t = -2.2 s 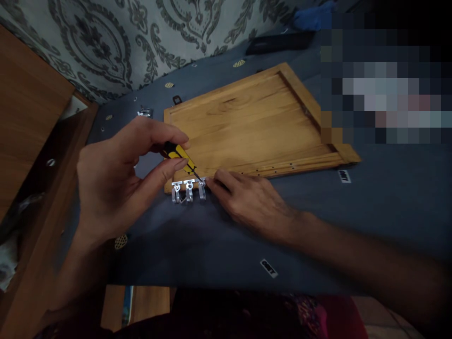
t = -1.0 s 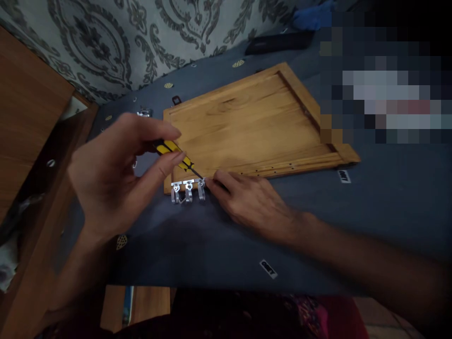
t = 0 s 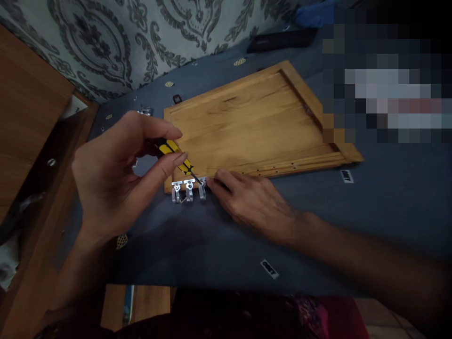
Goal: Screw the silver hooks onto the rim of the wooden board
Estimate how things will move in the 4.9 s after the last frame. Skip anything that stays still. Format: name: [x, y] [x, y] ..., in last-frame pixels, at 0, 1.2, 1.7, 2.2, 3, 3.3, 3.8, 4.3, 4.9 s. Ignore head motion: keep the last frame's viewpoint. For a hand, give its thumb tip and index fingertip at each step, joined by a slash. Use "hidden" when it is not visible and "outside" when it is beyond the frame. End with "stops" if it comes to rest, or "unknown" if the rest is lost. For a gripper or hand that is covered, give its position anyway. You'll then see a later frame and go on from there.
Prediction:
yellow and black screwdriver: [179, 159] [184, 156] [178, 153] [177, 153] [186, 158] [187, 162] [190, 163] [185, 159] [185, 165]
left hand: [181, 155]/[181, 139] [189, 157]/[198, 148] [179, 146]/[183, 135] [183, 152]/[183, 140] [194, 159]/[197, 147] [192, 166]/[191, 145] [200, 171]/[208, 146] [183, 169]/[192, 138] [182, 171]/[204, 150]

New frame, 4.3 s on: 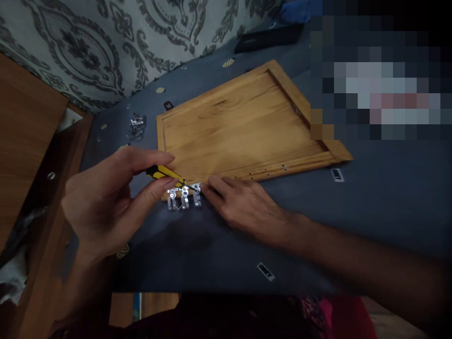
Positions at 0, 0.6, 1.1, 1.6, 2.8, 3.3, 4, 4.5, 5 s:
yellow and black screwdriver: [172, 175] [171, 183] [170, 174] [158, 172] [171, 174] [163, 173] [151, 170] [164, 175] [160, 170]
left hand: [172, 183]/[175, 157] [170, 186]/[185, 170] [170, 177]/[176, 156] [147, 167]/[145, 145] [173, 177]/[159, 152] unknown

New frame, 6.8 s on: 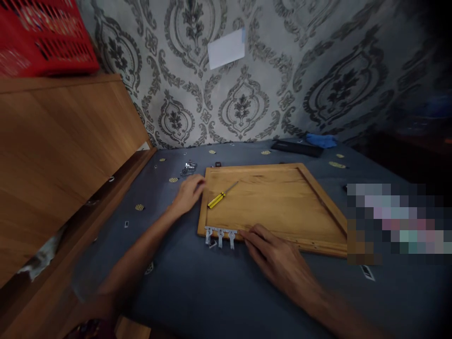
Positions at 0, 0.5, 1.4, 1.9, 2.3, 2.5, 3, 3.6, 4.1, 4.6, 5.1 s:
silver hook: hidden hidden hidden hidden hidden [257, 240] [256, 240] [248, 240] stops
left hand: [207, 187]/[205, 181] [184, 178]/[181, 173] [179, 172]/[181, 175] [224, 223]/[232, 224] [248, 228]/[247, 237] [251, 232]/[250, 239] [245, 231]/[247, 227] [249, 255]/[241, 237] [248, 252]/[243, 237] [246, 252]/[239, 238] [247, 256]/[241, 236]
right hand: [250, 239]/[237, 233] [250, 239]/[236, 234] [249, 240]/[237, 235] [251, 235]/[243, 214] [260, 250]/[247, 235] [273, 263]/[259, 249] [253, 250]/[254, 267] [246, 247]/[245, 264] [249, 247]/[245, 262] [259, 248]/[247, 238] [258, 251]/[246, 241]

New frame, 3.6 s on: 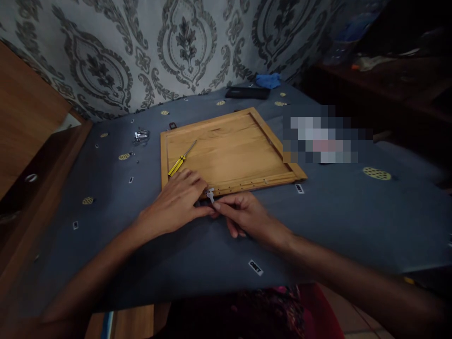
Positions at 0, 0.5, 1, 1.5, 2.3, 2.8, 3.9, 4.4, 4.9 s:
right hand: [209, 203]/[211, 218] [212, 203]/[210, 216] [221, 200]/[210, 194] [220, 203]/[210, 197] [221, 204]/[209, 197] [222, 203]/[212, 198] [224, 204]/[211, 201] [221, 204]/[211, 203] [220, 205]/[211, 203]

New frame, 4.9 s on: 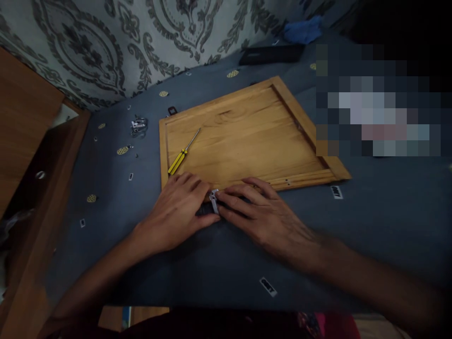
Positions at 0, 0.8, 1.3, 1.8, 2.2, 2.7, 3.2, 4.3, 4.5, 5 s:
left hand: [217, 213]/[210, 196] [219, 215]/[210, 196] [217, 214]/[210, 197] [188, 180]/[185, 172] [181, 170]/[180, 167] [219, 217]/[211, 193] [218, 214]/[213, 196] [215, 209]/[211, 190] [198, 191]/[202, 186] [198, 190]/[205, 196]

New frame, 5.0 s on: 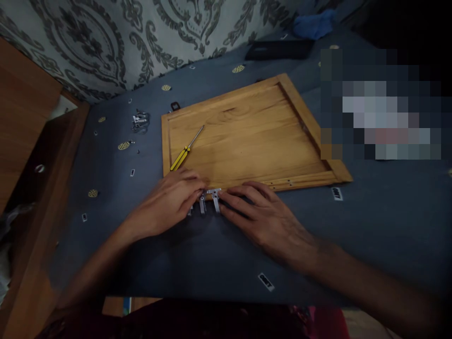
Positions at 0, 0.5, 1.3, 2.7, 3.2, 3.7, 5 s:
left hand: [202, 189]/[208, 194] [202, 189]/[207, 198] [206, 190]/[214, 192] [216, 212]/[214, 194] [216, 214]/[214, 196] [210, 198]/[206, 184] [133, 149]/[132, 145]

